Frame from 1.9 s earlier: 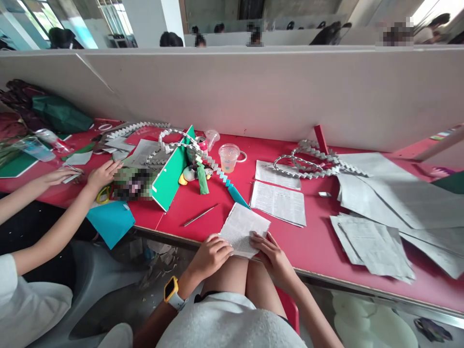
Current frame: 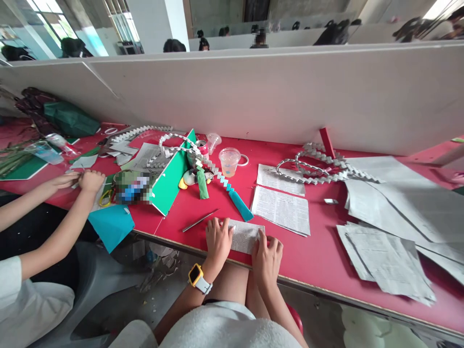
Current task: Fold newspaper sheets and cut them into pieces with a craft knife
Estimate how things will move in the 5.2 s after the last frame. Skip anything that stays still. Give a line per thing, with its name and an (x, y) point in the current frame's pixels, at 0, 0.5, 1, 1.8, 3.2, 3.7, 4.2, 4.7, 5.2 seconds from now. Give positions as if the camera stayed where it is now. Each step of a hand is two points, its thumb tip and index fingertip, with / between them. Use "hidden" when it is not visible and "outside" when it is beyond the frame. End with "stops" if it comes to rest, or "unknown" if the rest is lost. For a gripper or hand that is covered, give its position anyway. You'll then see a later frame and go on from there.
metal craft knife: (199, 220) (199, 220) (199, 220) (199, 220) (204, 214) (230, 243) (228, 243) (230, 249) (231, 245)
small folded newspaper piece: (244, 237) (246, 237) (243, 238) (245, 236) (254, 230) (252, 232) (249, 233) (247, 230) (247, 225)
left hand: (231, 225)/(228, 220) (230, 226)/(227, 219) (230, 238)/(230, 223) (232, 241)/(230, 223) (197, 223)/(198, 222) (229, 246)/(230, 243) (233, 244)/(235, 243) (231, 252)/(235, 244) (231, 248)/(232, 241)
right hand: (258, 241)/(256, 228) (255, 269)/(250, 253) (258, 266)/(250, 253) (260, 240)/(264, 229) (272, 226)/(272, 227) (270, 224)/(272, 225) (267, 224)/(268, 224) (266, 230)/(260, 218) (258, 225)/(255, 220)

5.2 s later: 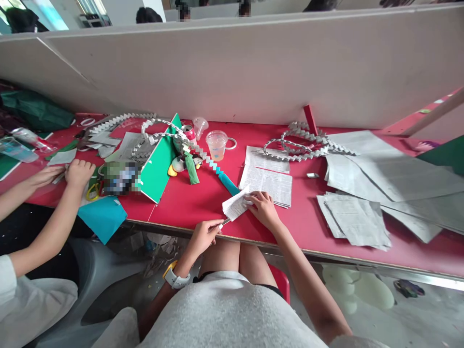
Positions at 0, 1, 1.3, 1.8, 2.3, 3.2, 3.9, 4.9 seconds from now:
metal craft knife: (223, 223) (223, 224) (223, 225) (223, 225) (223, 226) (221, 229) (220, 230) (203, 215)
left hand: (222, 225)/(224, 220) (221, 227)/(226, 220) (221, 228)/(225, 221) (220, 228)/(224, 222) (217, 230)/(221, 224) (212, 232)/(216, 227) (210, 233)/(215, 228) (195, 224)/(198, 218)
right hand: (247, 203)/(244, 199) (248, 204)/(243, 201) (248, 204)/(242, 202) (247, 204)/(242, 200) (248, 204)/(242, 200) (248, 204)/(242, 201) (248, 204)/(243, 202) (249, 222)/(248, 213)

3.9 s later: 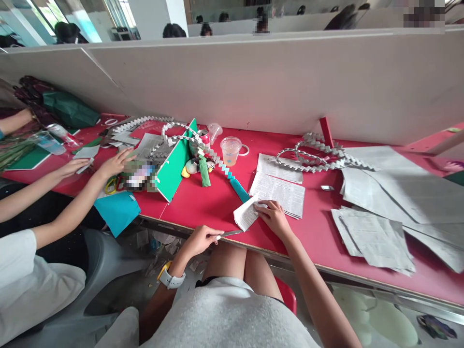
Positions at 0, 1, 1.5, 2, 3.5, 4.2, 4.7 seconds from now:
metal craft knife: (229, 234) (214, 218) (218, 217) (215, 212) (225, 224) stops
small folded newspaper piece: (247, 213) (253, 216) (256, 224) (255, 222) (247, 227) stops
left hand: (219, 236)/(224, 232) (205, 226)/(208, 220) (210, 225)/(211, 220) (208, 221)/(208, 216) (220, 225)/(225, 219) (221, 224)/(223, 221) (226, 224)/(225, 224)
right hand: (258, 211)/(253, 208) (258, 229)/(258, 220) (263, 244)/(253, 231) (253, 224)/(262, 235) (252, 224)/(251, 220) (261, 235)/(254, 228) (258, 232)/(253, 223)

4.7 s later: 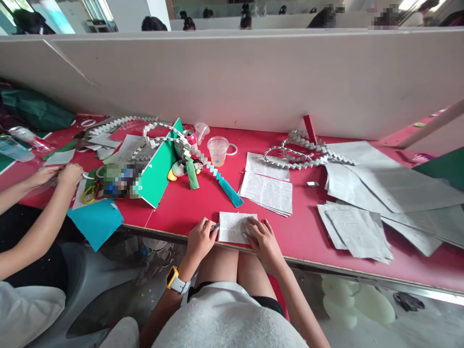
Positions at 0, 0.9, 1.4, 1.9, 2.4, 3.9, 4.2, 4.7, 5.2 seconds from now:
metal craft knife: (215, 227) (211, 226) (210, 225) (209, 225) (209, 225) (208, 225) (207, 224) (196, 217) (199, 210)
left hand: (215, 227)/(215, 227) (208, 227)/(210, 226) (205, 228)/(207, 228) (204, 229)/(207, 226) (204, 229)/(207, 225) (201, 230)/(204, 227) (200, 229)/(202, 226) (188, 226)/(189, 222) (192, 220)/(191, 216)
right hand: (248, 233)/(243, 224) (237, 230)/(230, 215) (237, 230)/(230, 216) (230, 231)/(219, 216) (223, 226)/(217, 209) (240, 232)/(235, 222) (240, 232)/(235, 221) (235, 241)/(233, 224) unknown

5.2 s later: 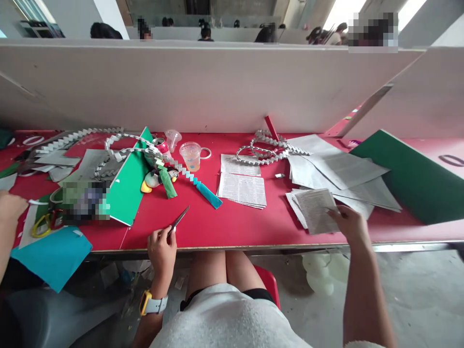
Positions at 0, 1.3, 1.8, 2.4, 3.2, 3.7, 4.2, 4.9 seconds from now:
metal craft knife: (179, 218) (170, 223) (170, 223) (170, 223) (170, 223) (170, 223) (170, 223) (161, 226)
larger folded newspaper sheet: (242, 189) (247, 189) (248, 190) (241, 195) (255, 215) (275, 212) (300, 208) (230, 228)
flat newspaper piece: hidden hidden hidden (235, 218) (214, 208) (235, 218) (239, 209) (248, 191)
left hand: (173, 230)/(171, 227) (91, 231)/(75, 227) (169, 232)/(171, 223) (203, 227)/(194, 210) (229, 232)/(233, 217) (232, 222)/(230, 208) (208, 204)/(204, 198) (156, 238)/(157, 235)

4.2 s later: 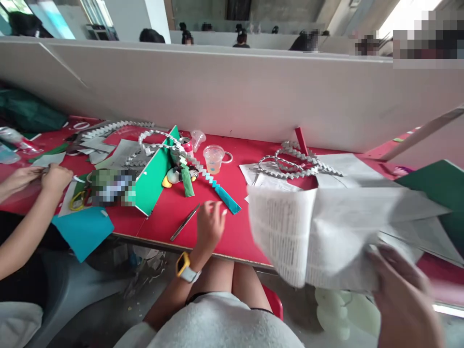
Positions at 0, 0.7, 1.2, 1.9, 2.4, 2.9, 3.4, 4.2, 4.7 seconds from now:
metal craft knife: (185, 223) (178, 223) (214, 242) (209, 239) (209, 236) (205, 231) stops
larger folded newspaper sheet: (330, 235) (247, 239) (246, 244) (248, 249) (245, 246) hidden hidden (240, 240) (240, 240)
flat newspaper piece: (258, 221) (273, 205) stops
left hand: (225, 210)/(221, 202) (171, 233)/(172, 230) (209, 245)/(212, 242) (205, 241)/(207, 239) (205, 237)/(208, 233) (201, 233)/(204, 228) (199, 233)/(202, 228) (196, 234)/(200, 229) (194, 235)/(197, 231)
right hand: (373, 254)/(366, 247) (252, 207)/(244, 205) (262, 224)/(255, 217) (267, 270)/(262, 264) (246, 250)/(244, 229) unknown

